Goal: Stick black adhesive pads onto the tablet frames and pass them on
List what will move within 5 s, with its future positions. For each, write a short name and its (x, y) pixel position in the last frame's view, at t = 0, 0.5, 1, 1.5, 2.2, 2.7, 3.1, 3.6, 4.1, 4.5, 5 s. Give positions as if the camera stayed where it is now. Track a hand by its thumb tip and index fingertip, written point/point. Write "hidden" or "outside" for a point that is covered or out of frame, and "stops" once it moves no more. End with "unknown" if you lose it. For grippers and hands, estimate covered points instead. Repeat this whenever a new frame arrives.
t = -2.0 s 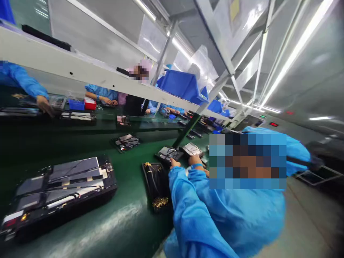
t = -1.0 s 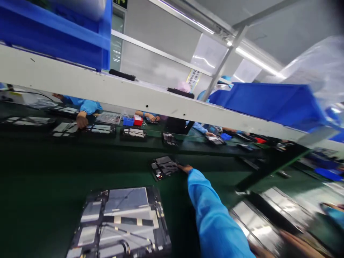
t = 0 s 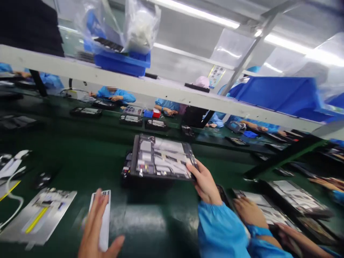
black tablet frame with silver panel: (163, 158) (156, 221) (156, 215) stops
right hand: (184, 163)/(185, 158) (179, 225)/(181, 218) (111, 218)/(110, 220) (107, 204)/(106, 207) (149, 245)/(147, 245) (155, 246)/(152, 244) (154, 246)/(152, 245) (157, 245)/(153, 242) (158, 242)/(156, 242) (158, 244)/(155, 242) outside/(151, 242)

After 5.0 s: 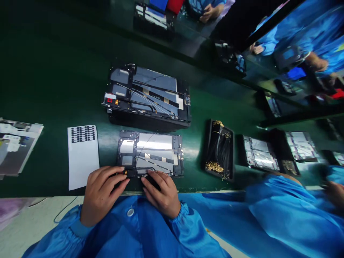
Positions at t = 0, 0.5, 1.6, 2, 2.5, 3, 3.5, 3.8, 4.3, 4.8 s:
left hand: (124, 181)/(125, 177) (91, 162)/(76, 138) (89, 162)/(75, 137) (94, 171)/(91, 156) (152, 178)/(152, 179) (155, 178)/(155, 177) (156, 176)/(157, 177) (156, 176)/(157, 176) (157, 176)/(155, 174) (155, 178)/(156, 176)
right hand: (147, 188)/(142, 179) (101, 166)/(101, 164) (100, 146)/(98, 149) (187, 164)/(185, 165) (164, 179)/(160, 178) (161, 179)/(156, 176) (166, 179)/(162, 177) (164, 178)/(161, 176) (163, 185)/(160, 177) (163, 185)/(161, 176)

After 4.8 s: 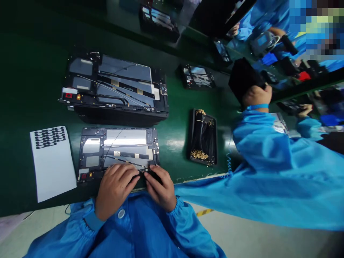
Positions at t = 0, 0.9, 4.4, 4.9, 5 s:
black tablet frame with silver panel: (119, 155) (121, 154) (133, 165) (137, 154) (137, 154)
left hand: (137, 176)/(139, 174) (128, 181)/(133, 172) (88, 179)/(84, 159) (54, 159)/(19, 136) (55, 159)/(17, 138)
right hand: (148, 182)/(144, 173) (151, 180)/(154, 168) unknown

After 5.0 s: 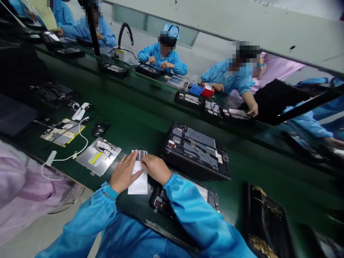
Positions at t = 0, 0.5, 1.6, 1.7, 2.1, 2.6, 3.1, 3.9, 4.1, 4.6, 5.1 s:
left hand: (142, 171)/(138, 152) (143, 170)/(139, 151) (177, 214)/(177, 211) (177, 214)/(178, 212) (177, 214)/(178, 215) (179, 215)/(179, 214) (178, 215)/(179, 212) (166, 209)/(170, 205) (166, 209)/(170, 205) (167, 209)/(170, 205) (156, 192)/(160, 188)
right hand: (143, 163)/(143, 165) (142, 160)/(141, 160) (184, 219)/(181, 220) (183, 219)/(180, 219) (187, 223)/(184, 218) (186, 219)/(184, 218) (185, 227)/(183, 217) (183, 226)/(182, 215) (182, 222)/(182, 218) (182, 219)/(182, 217) (177, 222)/(175, 212)

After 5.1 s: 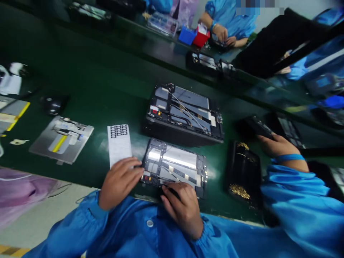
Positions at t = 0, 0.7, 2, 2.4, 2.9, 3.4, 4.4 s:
white sheet of black adhesive pads: (120, 146) (120, 153) (109, 141) stops
left hand: (138, 171)/(143, 166) (119, 150)/(106, 124) (172, 189)/(174, 190) (173, 190)/(175, 189) (176, 188)/(179, 189) (177, 188)/(178, 188) (176, 190)/(177, 185)
right hand: (163, 194)/(161, 186) (112, 137)/(111, 136) (182, 192)/(179, 191) (182, 191)/(177, 188) (188, 194)/(185, 190) (186, 191)/(185, 189) (182, 199)/(183, 188)

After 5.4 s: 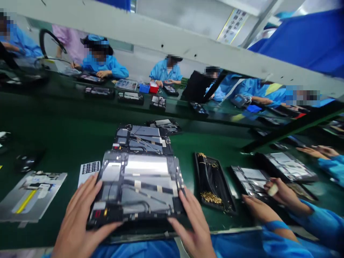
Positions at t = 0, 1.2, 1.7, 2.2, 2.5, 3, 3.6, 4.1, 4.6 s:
black tablet frame with silver panel: (140, 188) (142, 140) (142, 140) (142, 140) (142, 140) (143, 119) (138, 111) stops
black tablet frame with silver panel: (164, 126) (152, 124) (165, 116) (147, 203) (146, 201) (146, 201) (146, 201) (146, 185) (143, 182)
stack of black tablet frames: (142, 143) (142, 143) (142, 143) (142, 143) (142, 143) (143, 128) (138, 120) stops
white sheet of black adhesive pads: (88, 179) (88, 179) (88, 179) (88, 179) (88, 179) (88, 179) (88, 179) (99, 194) (103, 207)
right hand: (172, 214)/(180, 193) (166, 120)/(166, 123) (190, 122)/(190, 122) (176, 214)/(175, 205) (168, 174)/(168, 164) (155, 147)/(155, 138) (149, 170)/(145, 159) (148, 206)/(137, 198) (95, 189)/(96, 190)

